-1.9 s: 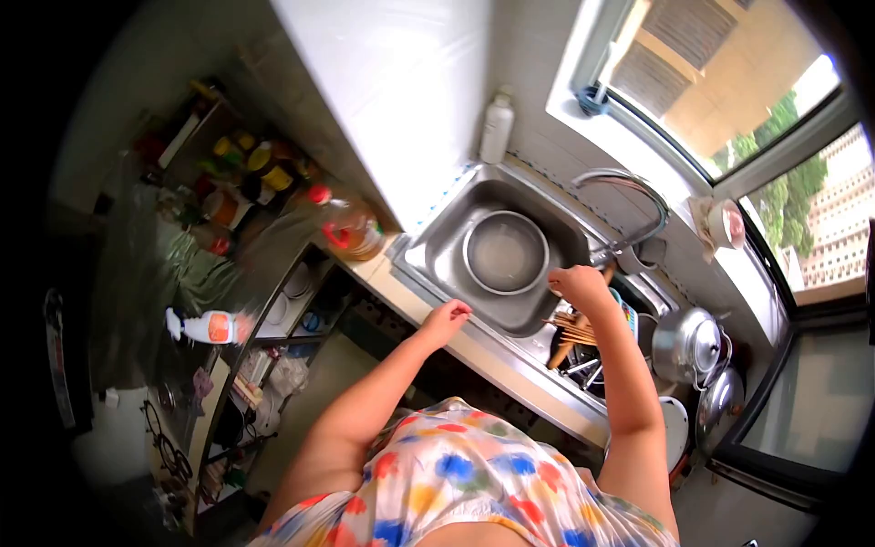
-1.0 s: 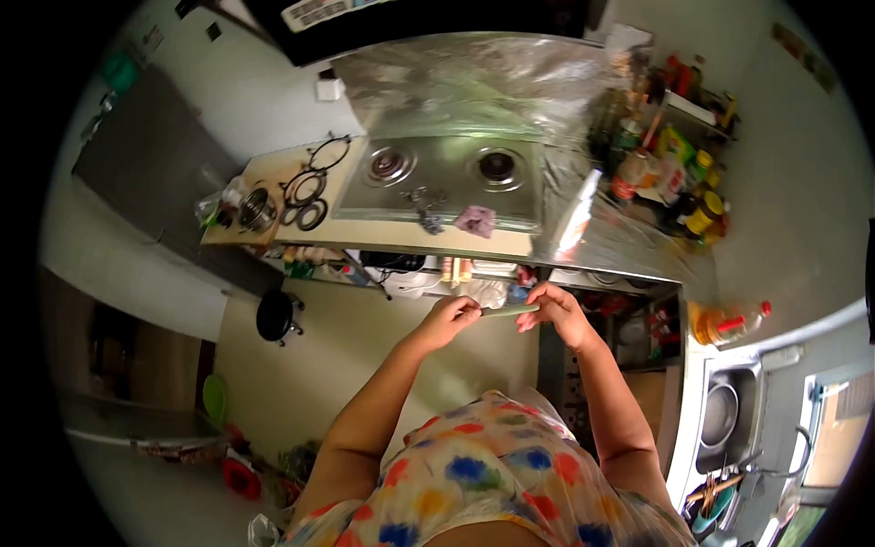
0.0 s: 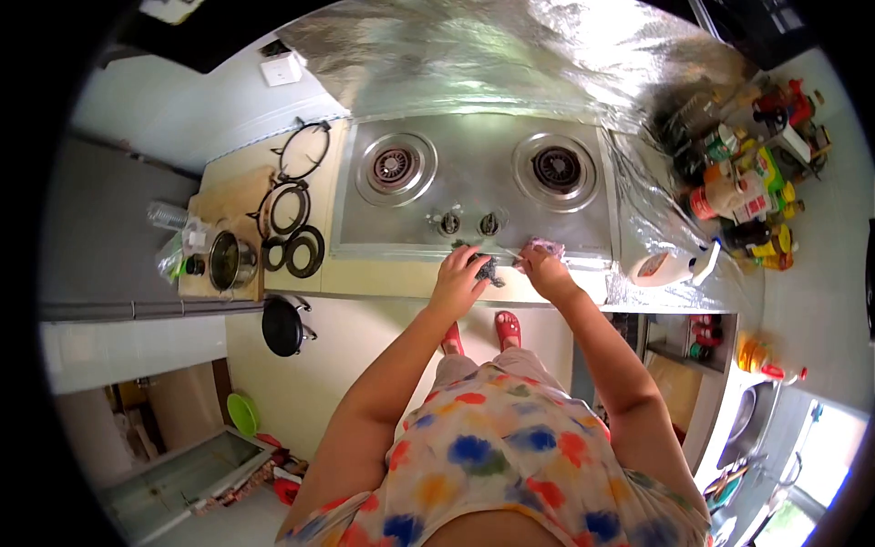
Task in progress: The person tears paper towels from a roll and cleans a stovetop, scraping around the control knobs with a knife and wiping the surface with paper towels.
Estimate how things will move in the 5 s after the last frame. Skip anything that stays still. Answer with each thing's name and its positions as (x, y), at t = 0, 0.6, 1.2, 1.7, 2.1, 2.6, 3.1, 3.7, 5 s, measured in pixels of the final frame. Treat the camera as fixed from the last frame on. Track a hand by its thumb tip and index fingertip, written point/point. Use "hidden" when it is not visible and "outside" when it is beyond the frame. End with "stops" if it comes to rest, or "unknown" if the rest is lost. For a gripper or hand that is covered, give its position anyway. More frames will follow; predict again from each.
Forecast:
small kitchen knife: (517, 256) (472, 232) (469, 234) (469, 235) (467, 237) (466, 239) (465, 241) (461, 239) (457, 255)
steel wool scrubber: (480, 265) (423, 267) stops
left hand: (485, 279)/(485, 261) (432, 272)/(436, 260) (433, 273)/(435, 259) (433, 274)/(434, 260) (432, 273)/(434, 260) (432, 273)/(435, 260) (433, 273)/(435, 260) (432, 273)/(434, 260) (415, 268)/(416, 260)
right hand: (521, 265)/(522, 258) (480, 246)/(476, 233) (474, 249)/(473, 233) (474, 251)/(472, 233) (475, 251)/(470, 233) (473, 252)/(469, 234) (474, 251)/(467, 235) (470, 252)/(465, 234) (451, 262)/(461, 243)

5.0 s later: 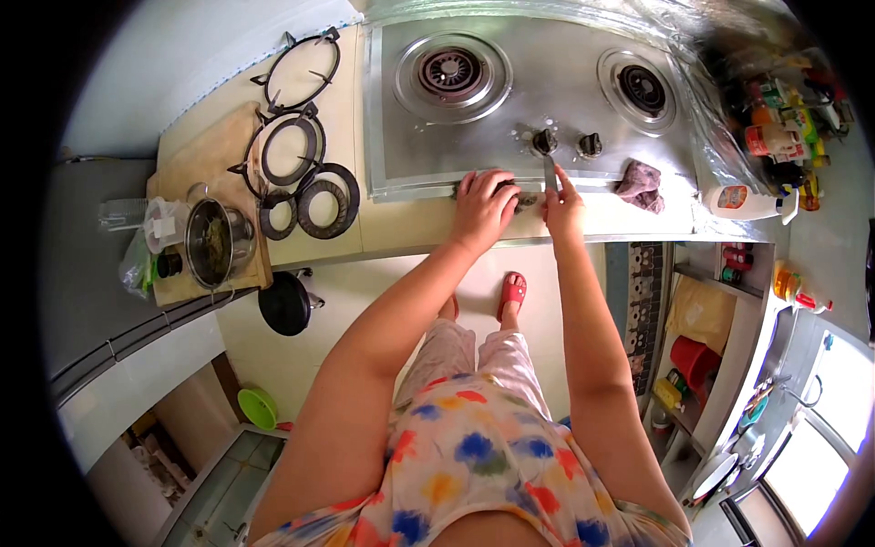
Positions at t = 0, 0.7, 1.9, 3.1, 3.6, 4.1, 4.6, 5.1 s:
small kitchen knife: (551, 182) (553, 181) (545, 185) (541, 190) (540, 192) (537, 191) (528, 190) (554, 213)
left hand: (514, 201)/(516, 191) (488, 207)/(491, 192) (489, 209)/(491, 193) unknown
right hand: (545, 191)/(554, 167) (551, 192)/(557, 168) (542, 193)/(550, 168) (538, 192)/(549, 168) (534, 191)/(547, 167) (535, 190)/(545, 165) (525, 180)/(539, 155) (551, 208)/(561, 187)

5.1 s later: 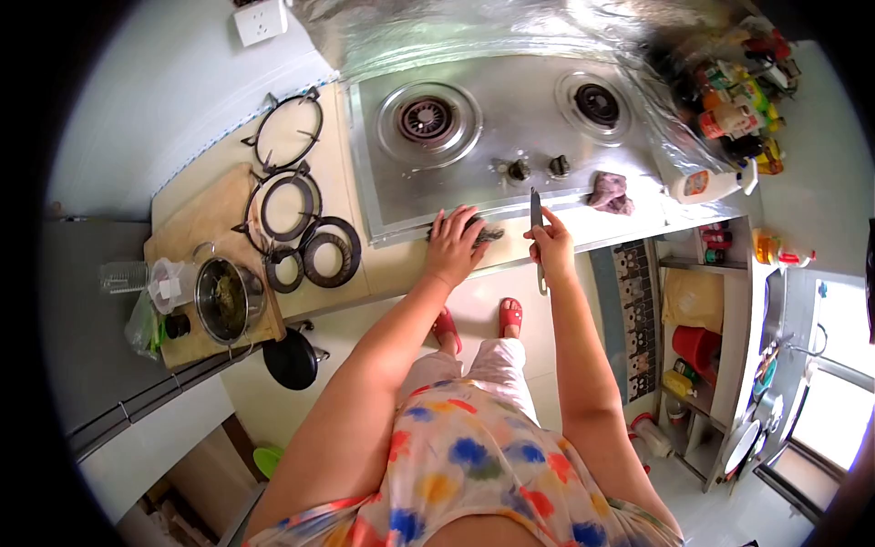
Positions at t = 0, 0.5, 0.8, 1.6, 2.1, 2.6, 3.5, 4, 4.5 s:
small kitchen knife: (537, 232) (612, 241) (629, 197) (654, 207) stops
thin paper towel roll: hidden (779, 76) (779, 76) (779, 76) (779, 76) (781, 75) (785, 109) (776, 145) (766, 130)
white paper towel sheet: hidden hidden hidden hidden hidden hidden (791, 108) (779, 131) (774, 117)
left hand: (485, 244)/(482, 221) (488, 221)/(488, 193) (536, 208)/(533, 191) (687, 164)/(684, 161) (714, 139)/(707, 142) (762, 117)/(758, 122) (790, 120)/(772, 96) (777, 117)/(776, 119) (779, 114)/(774, 109)
right hand: (534, 229)/(539, 208) (613, 244)/(614, 223) (629, 200)/(631, 186) (751, 188)/(752, 190) (780, 160)/(771, 165) (784, 86)/(785, 80) (800, 111)/(798, 97) (793, 138)/(781, 127) (779, 123)/(784, 119)

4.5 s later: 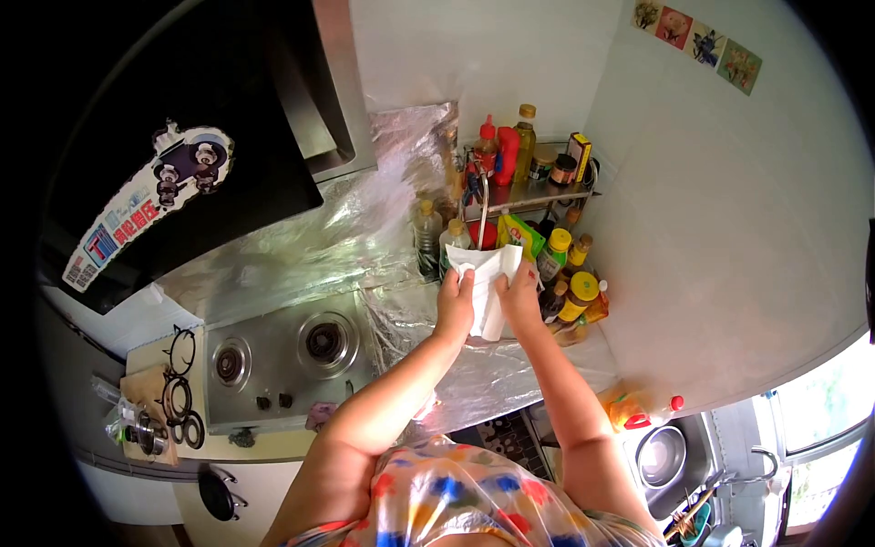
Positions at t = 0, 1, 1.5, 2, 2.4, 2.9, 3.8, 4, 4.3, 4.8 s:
small kitchen knife: (347, 429) (347, 429) (347, 429) (347, 429) (347, 429) (351, 413) (255, 431) (243, 429) (231, 427) (268, 436)
thin paper towel roll: (502, 291) (563, 279) (526, 186) (527, 179) (527, 179) (527, 179) (527, 179) hidden hidden hidden
white paper towel sheet: (474, 278) (432, 254) (428, 297) (403, 284) (322, 350) (274, 424) (264, 429) (255, 429) (235, 424) (232, 417)
left hand: (469, 271)/(471, 266) (412, 238)/(420, 235) (413, 284)/(422, 273) (376, 276)/(383, 261) (288, 343)/(297, 337) (266, 418)/(259, 406) (235, 420)/(248, 420) (237, 422)/(243, 421) (221, 416)/(221, 413) (218, 420)/(213, 408)
right hand: (500, 276)/(519, 258) (566, 260)/(570, 260) (532, 176)/(562, 183) (438, 247)/(435, 258) (340, 328)/(332, 327) (358, 421)/(371, 413) (280, 443)/(263, 431) (266, 441)/(250, 429) (251, 442)/(239, 427) (277, 442)/(280, 443)

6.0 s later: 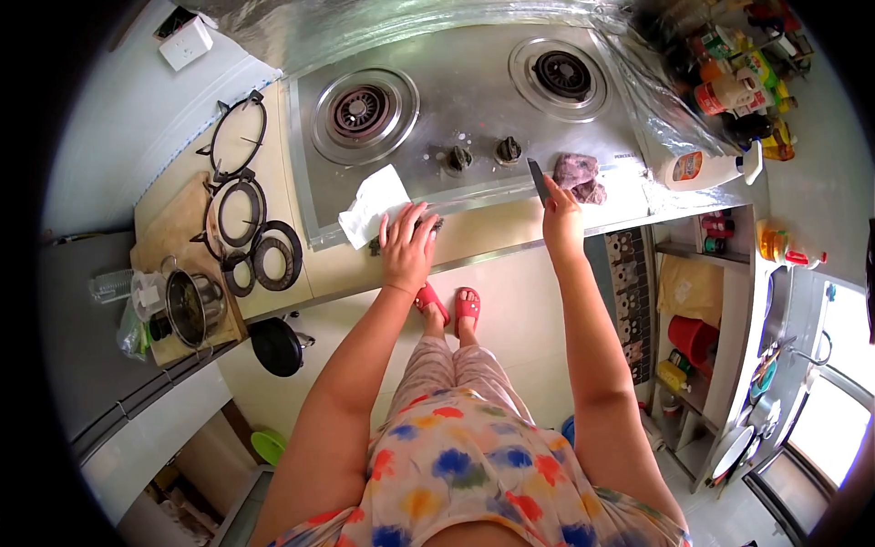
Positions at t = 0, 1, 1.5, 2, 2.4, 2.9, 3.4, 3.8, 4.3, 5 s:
small kitchen knife: (543, 189) (528, 188) (523, 191) (525, 192) (512, 188) (497, 203) (391, 203) (393, 204) (460, 200) (542, 168)
white paper towel sheet: (373, 205) (373, 205) (373, 205) (373, 205) (373, 205) (373, 203) (384, 200) (388, 195) (391, 199) (378, 206)
left hand: (431, 235)/(433, 218) (432, 235)/(434, 219) (432, 234)/(434, 219) (431, 235)/(434, 221) (432, 235)/(434, 221) (395, 233)/(402, 218) (356, 209)/(353, 192) (368, 209)/(370, 193) (365, 223)/(367, 194) (442, 233)/(446, 218)
right hand: (549, 201)/(545, 178) (537, 199)/(531, 177) (530, 200)/(526, 179) (532, 207)/(529, 183) (519, 201)/(517, 176) (501, 211)/(499, 189) (417, 218)/(392, 203) (413, 222)/(392, 207) (475, 220)/(457, 199) (554, 186)/(547, 165)

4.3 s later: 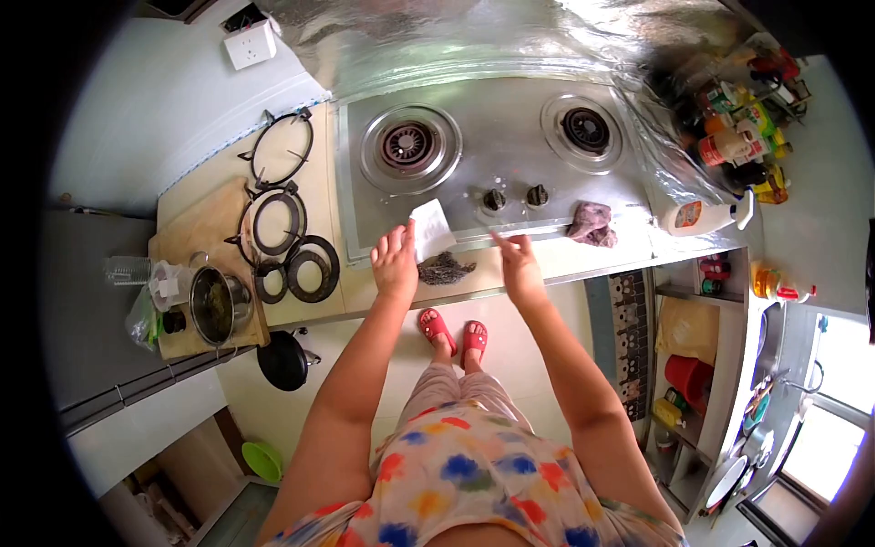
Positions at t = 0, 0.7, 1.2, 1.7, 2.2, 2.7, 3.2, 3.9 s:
small kitchen knife: (496, 237) (565, 214) (567, 213) (574, 211) (573, 180) stops
left hand: (406, 248)/(411, 222) (476, 264)/(481, 251) (477, 264)/(484, 253) (524, 265)/(528, 255) (544, 251)/(546, 241) stops
right hand: (506, 255)/(493, 235) (574, 230)/(568, 211) (577, 222)/(569, 208) (586, 216)/(576, 206) (575, 183)/(567, 179) (571, 184)/(565, 180) (575, 191)/(569, 187) (570, 183)/(565, 183)

